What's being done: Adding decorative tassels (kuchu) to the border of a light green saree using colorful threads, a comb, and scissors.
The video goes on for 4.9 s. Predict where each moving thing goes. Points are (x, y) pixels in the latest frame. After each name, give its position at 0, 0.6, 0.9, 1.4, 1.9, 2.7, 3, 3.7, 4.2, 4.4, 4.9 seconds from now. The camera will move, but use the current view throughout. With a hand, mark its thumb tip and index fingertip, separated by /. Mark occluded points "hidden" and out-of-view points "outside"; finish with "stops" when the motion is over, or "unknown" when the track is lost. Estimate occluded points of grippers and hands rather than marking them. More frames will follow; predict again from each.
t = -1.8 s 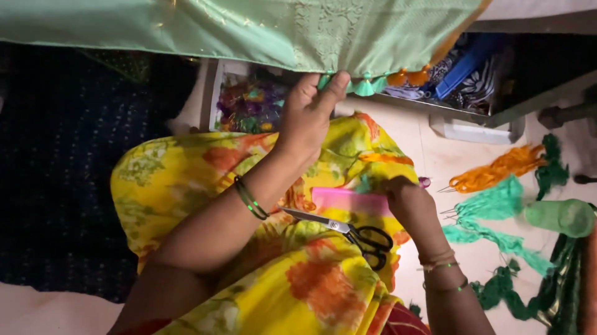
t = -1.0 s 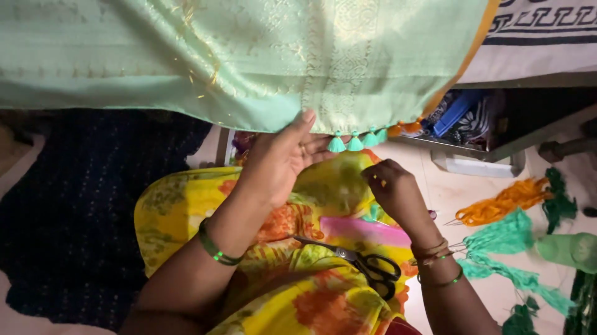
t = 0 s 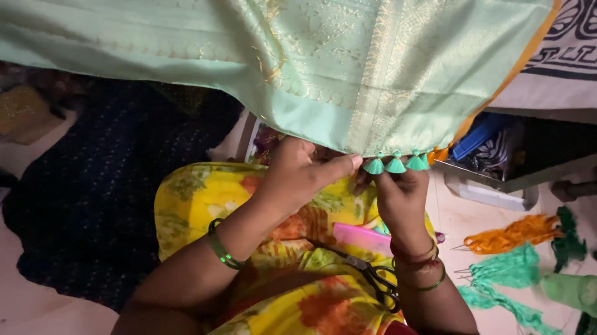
light green saree: (322, 67) (323, 69) (324, 60) (328, 49) (323, 52) (321, 53) (322, 53) (325, 58) (327, 47) (321, 80) (343, 113)
orange thread bundle with needle: hidden hidden hidden hidden (363, 163) (453, 85) (473, 98) (346, 153) (345, 146) (343, 173) (342, 146)
left hand: (356, 161)/(359, 140) (360, 163)/(361, 162) (358, 152)/(363, 168) (363, 140)/(374, 151) (359, 143)/(374, 150) (356, 131)/(370, 144) (352, 137)/(362, 147) (346, 151)/(359, 154) (338, 148)/(336, 140) (353, 142)/(349, 140) (350, 133)/(349, 125)
right hand: (374, 166)/(366, 169) (372, 163)/(367, 154) (370, 166)/(374, 165) (382, 149)/(390, 151) (417, 122)/(418, 128) outside (593, 103)/(561, 91) (324, 233)/(321, 218) (364, 133)/(358, 131) (361, 157)/(352, 159) (399, 235)/(396, 228)

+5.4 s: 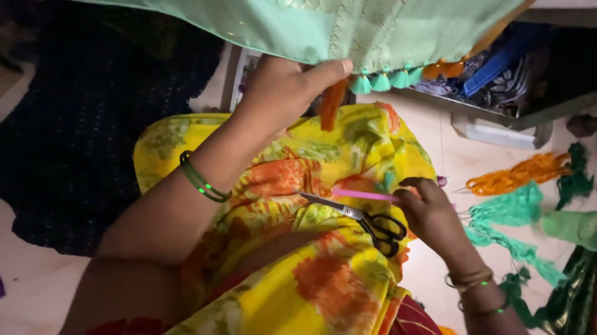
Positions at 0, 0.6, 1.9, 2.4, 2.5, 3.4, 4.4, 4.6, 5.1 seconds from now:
light green saree: (312, 30) outside outside outside outside outside outside outside outside
black-handled scissors: (356, 215) (356, 215) (355, 216) (388, 241) (392, 238) (470, 163) (355, 238) stops
pink comb: (368, 195) (386, 139) (386, 190) stops
orange thread bundle with needle: (331, 104) (332, 107) (340, 99) (326, 119) (329, 112) (313, 110) (317, 135) (317, 132) (318, 126)
left hand: (346, 66)/(342, 60) (339, 67)/(346, 78) (370, 66)/(371, 69) (380, 71)/(385, 78) (380, 75)/(383, 82) (368, 65)/(365, 72) (330, 89)/(327, 82) (341, 91)/(342, 104) (339, 86)/(339, 97)
right hand: (397, 205)/(395, 192) (407, 127)/(390, 118) (380, 238)/(376, 217) (404, 269)/(395, 261) (415, 266)/(400, 257) (486, 210)/(488, 180) (349, 82)/(336, 91) (348, 96)/(329, 107) (373, 24)/(377, 29)

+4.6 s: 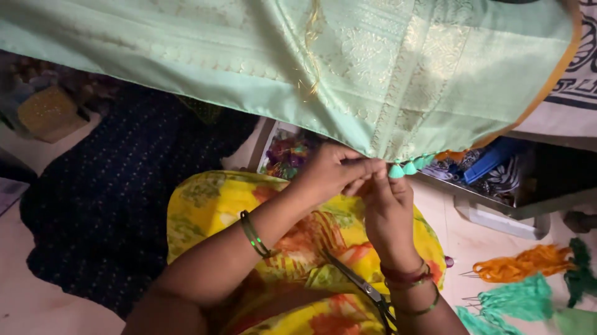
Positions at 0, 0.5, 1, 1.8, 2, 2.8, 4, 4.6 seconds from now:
light green saree: (336, 67) (336, 67) (338, 69) (346, 82) (349, 82) (343, 81) (347, 59) (356, 74)
orange thread bundle with needle: (351, 194) (351, 189) (359, 181) (373, 167) (384, 170) hidden hidden (347, 190)
left hand: (377, 164)/(375, 174) (374, 159)/(372, 167) (378, 163)/(366, 175) (368, 153)/(371, 163) (379, 160)/(384, 167) (382, 158)/(387, 168) (356, 157)/(365, 145) (366, 163)/(368, 160)
right hand: (381, 169)/(364, 175) (414, 129)/(417, 132) (399, 119)/(383, 117) outside/(595, 234) (527, 213)/(525, 208) (373, 205)/(391, 179) (373, 134)/(364, 129) (406, 184)/(390, 173)

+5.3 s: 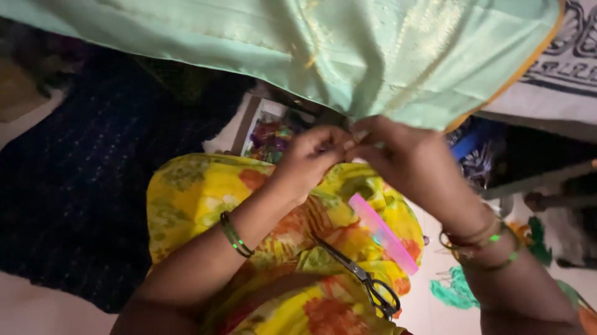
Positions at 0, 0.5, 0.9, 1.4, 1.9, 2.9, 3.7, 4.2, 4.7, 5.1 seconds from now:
orange thread bundle with needle: hidden hidden hidden (358, 139) (349, 160) hidden hidden (364, 143) (359, 159) (359, 159)
left hand: (347, 148)/(347, 144) (343, 147)/(346, 143) (335, 144)/(339, 135) (354, 144)/(351, 138) (356, 140)/(348, 136) (361, 154)/(361, 149) (364, 157)/(362, 154) (365, 168)/(362, 159) (350, 152)/(363, 138) (349, 130)/(341, 130)
right hand: (363, 144)/(366, 133) (371, 145)/(351, 136) (349, 131)/(343, 121) (371, 137)/(369, 138) (368, 138)/(366, 141) (386, 154)/(381, 146) (381, 159)/(383, 148) (372, 156)/(374, 155) (381, 156)/(382, 152) (389, 160)/(373, 147)

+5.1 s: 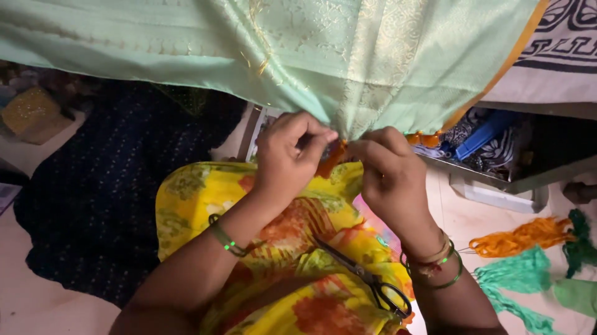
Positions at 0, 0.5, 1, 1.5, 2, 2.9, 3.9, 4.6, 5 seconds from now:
light green saree: (312, 58) (313, 60) (312, 59) (309, 57) (309, 57) (311, 54) (309, 60) (302, 76) (308, 82)
black-handled scissors: (368, 278) (368, 278) (368, 278) (368, 278) (368, 278) (368, 278) (368, 278) (396, 308) (411, 247)
left hand: (330, 134)/(322, 135) (336, 146)/(328, 130) (325, 150)/(326, 144) (330, 140)/(324, 142) (348, 161)/(348, 154) (348, 157)/(344, 150) (339, 165)/(338, 162) (327, 127)/(325, 127) (326, 134)/(321, 138)
right hand: (373, 162)/(352, 149) (368, 154)/(359, 144) (367, 155)/(359, 143) (372, 163)/(357, 151) (366, 153)/(363, 143) (363, 168)/(360, 151) (349, 194)/(344, 187) outside/(405, 319) (410, 287)/(415, 277)

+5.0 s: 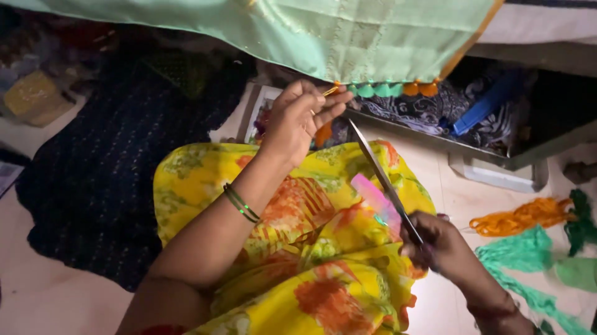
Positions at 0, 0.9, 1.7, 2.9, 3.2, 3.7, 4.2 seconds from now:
light green saree: (298, 35) (303, 20) (314, 22) (350, 56) (350, 56) (350, 56) (313, 13)
black-handled scissors: (403, 214) (397, 184) (418, 139) (383, 225) (352, 247) stops
orange thread bundle with needle: (324, 132) (316, 128) (318, 126) (282, 206) (271, 211) (288, 161) hidden
left hand: (318, 95)/(313, 100) (307, 92)/(309, 93) (326, 104)/(332, 104) (273, 200)/(277, 207) (249, 218)/(256, 225) (249, 153)/(257, 152) (355, 101)/(359, 104)
right hand: (402, 254)/(407, 245) (394, 216)/(402, 207) (420, 182)/(447, 161) (398, 247)/(395, 230) (353, 238)/(341, 227) (328, 171)/(321, 159) (384, 135)/(386, 129)

